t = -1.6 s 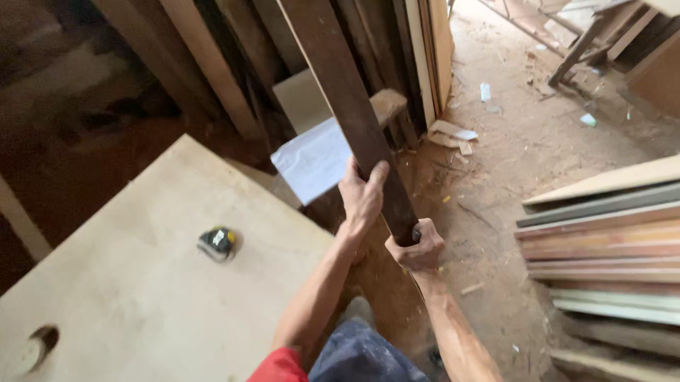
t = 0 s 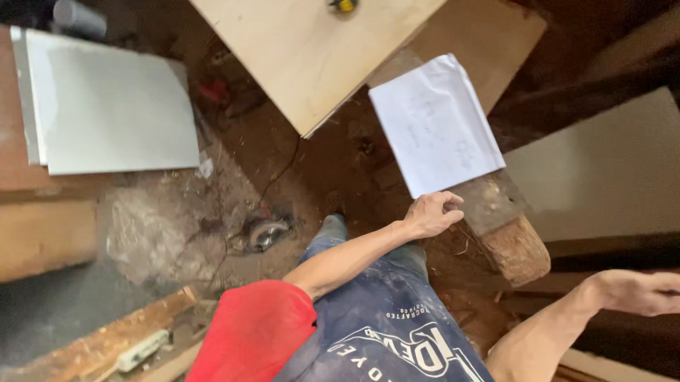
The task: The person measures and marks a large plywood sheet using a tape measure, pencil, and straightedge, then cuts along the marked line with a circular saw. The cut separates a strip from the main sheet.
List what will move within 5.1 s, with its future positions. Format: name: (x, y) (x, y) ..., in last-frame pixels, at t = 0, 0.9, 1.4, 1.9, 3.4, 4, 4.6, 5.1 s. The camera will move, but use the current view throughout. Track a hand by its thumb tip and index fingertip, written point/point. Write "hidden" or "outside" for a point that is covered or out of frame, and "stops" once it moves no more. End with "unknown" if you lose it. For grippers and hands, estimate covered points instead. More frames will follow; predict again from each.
red and grey circular saw: (266, 231) (266, 231) (266, 231) (266, 231) (266, 231) (280, 228) (301, 228) (267, 209)
dark pencil: hidden (215, 134) (210, 86) (269, 84) hidden hidden hidden hidden
left hand: (459, 214)/(458, 201) (238, 164)/(243, 165) (186, 97)/(193, 101) (198, 58)/(205, 58) (278, 216)/(283, 212) (289, 170)/(293, 165) (285, 157)/(288, 153) outside/(213, 1)
right hand: (663, 278)/(663, 262) (216, 135)/(218, 130) (208, 86)/(211, 87) (256, 92)/(263, 91) (259, 215)/(261, 218) (272, 223)/(280, 229) (299, 220)/(301, 235) (258, 195)/(266, 210)

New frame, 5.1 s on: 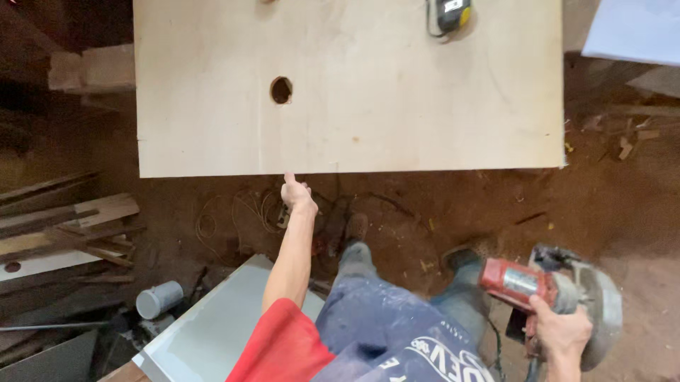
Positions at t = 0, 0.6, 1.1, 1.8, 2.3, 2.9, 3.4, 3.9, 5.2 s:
red and grey circular saw: (555, 299) (342, 243) (284, 209) (283, 203) (289, 214) (292, 208) (298, 211) (299, 206) (299, 203)
left hand: (287, 170)/(297, 175) (272, 171)/(275, 173) (253, 169)/(266, 177) (250, 169)/(263, 176) (257, 177)/(267, 183) (244, 179)/(264, 180) (240, 176)/(267, 183) (241, 179)/(270, 182) (243, 187)/(266, 186)
right hand: (534, 295)/(555, 301) (301, 265)/(316, 258) (242, 222)/(258, 213) (244, 218)/(261, 209) (250, 228)/(269, 218) (245, 219)/(261, 214) (242, 220)/(255, 215) (241, 219)/(257, 209) (243, 213)/(258, 207)

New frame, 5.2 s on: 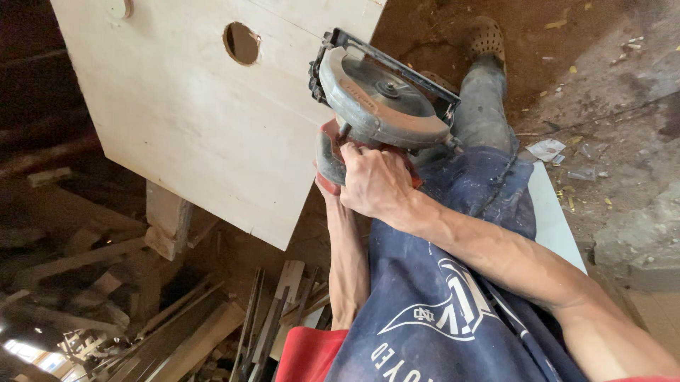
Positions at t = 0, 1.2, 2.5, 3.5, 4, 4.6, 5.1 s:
red and grey circular saw: (377, 104) (365, 98) (354, 91) (344, 86) (335, 83) (326, 78) (318, 72)
left hand: (321, 163)/(336, 139) (319, 151)/(329, 131) (309, 144)/(317, 120) (297, 148)/(308, 120) (324, 149)/(325, 137) (310, 143)/(317, 130) (302, 140)/(313, 125)
right hand: (346, 176)/(349, 155) (338, 172)/(339, 153) (316, 168)/(323, 143) (310, 157)/(317, 139) (303, 153)/(308, 134) (297, 146)/(300, 131) (288, 142)/(292, 128)

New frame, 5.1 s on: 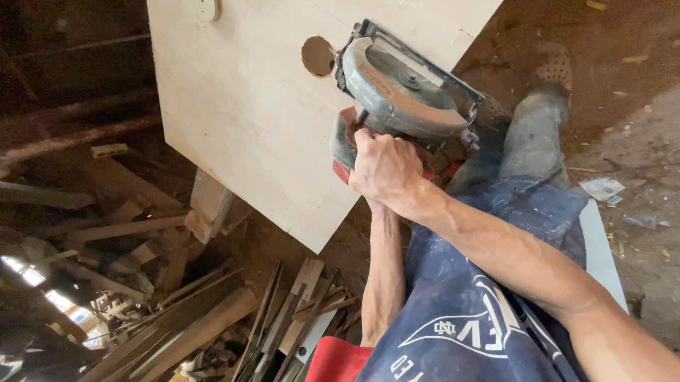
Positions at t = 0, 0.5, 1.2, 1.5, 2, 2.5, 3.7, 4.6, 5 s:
red and grey circular saw: (402, 98) (393, 92) (382, 87) (372, 83) (364, 75) (353, 70) (327, 58) (315, 53) (299, 82)
left hand: (365, 156)/(378, 142) (363, 155)/(378, 144) (367, 162)/(381, 146) (366, 163)/(380, 146) (369, 167)/(381, 151) (370, 169)/(382, 154) (369, 174)/(380, 173) (374, 170)/(386, 164) (382, 161)/(393, 151)
right hand: (360, 161)/(365, 147) (352, 154)/(356, 142) (332, 147)/(347, 134) (337, 145)/(341, 133) (324, 137)/(329, 123) (312, 130)/(321, 118) (293, 114)/(298, 103) (282, 102)/(289, 89) (285, 103)/(286, 84)

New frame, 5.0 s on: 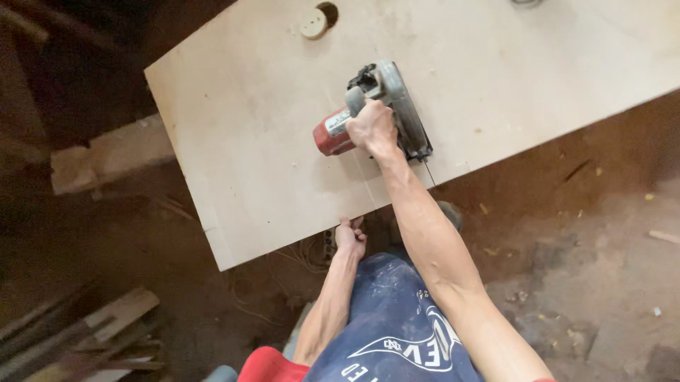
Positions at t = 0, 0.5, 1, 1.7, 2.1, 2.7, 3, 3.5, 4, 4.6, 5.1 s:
red and grey circular saw: (374, 115) (370, 123) (369, 120) (374, 111) (384, 112) (393, 136) (399, 181) (399, 185) (395, 180) (390, 171) (385, 161)
left hand: (341, 215)/(354, 213) (354, 209)/(367, 208) (353, 210)/(365, 211) (342, 212)/(354, 213) (346, 211)/(355, 211) (349, 226)/(356, 226) (354, 265)/(363, 258) (351, 267)/(363, 261) (349, 267)/(361, 261) (357, 269)/(364, 260) (356, 272)/(366, 263)
right hand: (357, 119)/(359, 109) (355, 122)/(357, 116) (358, 124)/(369, 123) (361, 121)/(361, 109) (362, 123)/(365, 113) (363, 145)/(366, 136) (358, 196)/(365, 188) (357, 203)/(362, 195) (355, 197)/(358, 190) (351, 186)/(353, 180) (346, 177)/(349, 169)

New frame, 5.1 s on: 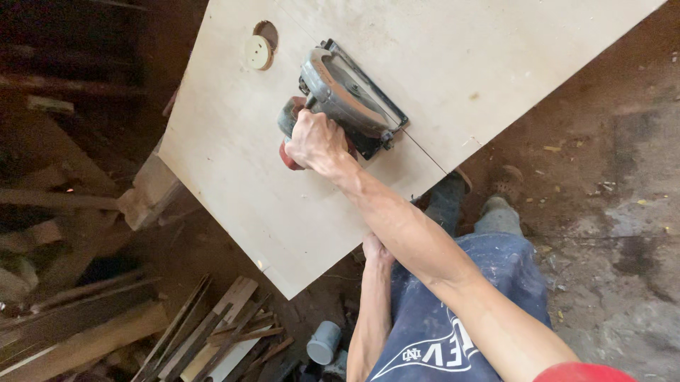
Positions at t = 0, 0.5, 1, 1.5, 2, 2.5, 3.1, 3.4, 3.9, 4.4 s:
red and grey circular saw: (338, 104) (332, 99) (330, 95) (327, 92) (335, 88) (328, 94) (323, 89) (320, 86) (324, 81) (321, 80)
large plywood sheet with round holes: (367, 106) (367, 106) (367, 106) (367, 106) (367, 106) (367, 106) (367, 106) (367, 106) (367, 106) (361, 126)
right hand: (301, 138)/(306, 128) (292, 131)/(300, 121) (286, 125)/(295, 117) (282, 121)/(290, 113) (287, 125)/(292, 110) (286, 123)/(292, 114) (282, 117)/(288, 105) (279, 112)/(284, 107) (282, 123)/(291, 92) (507, 108)/(534, 100)

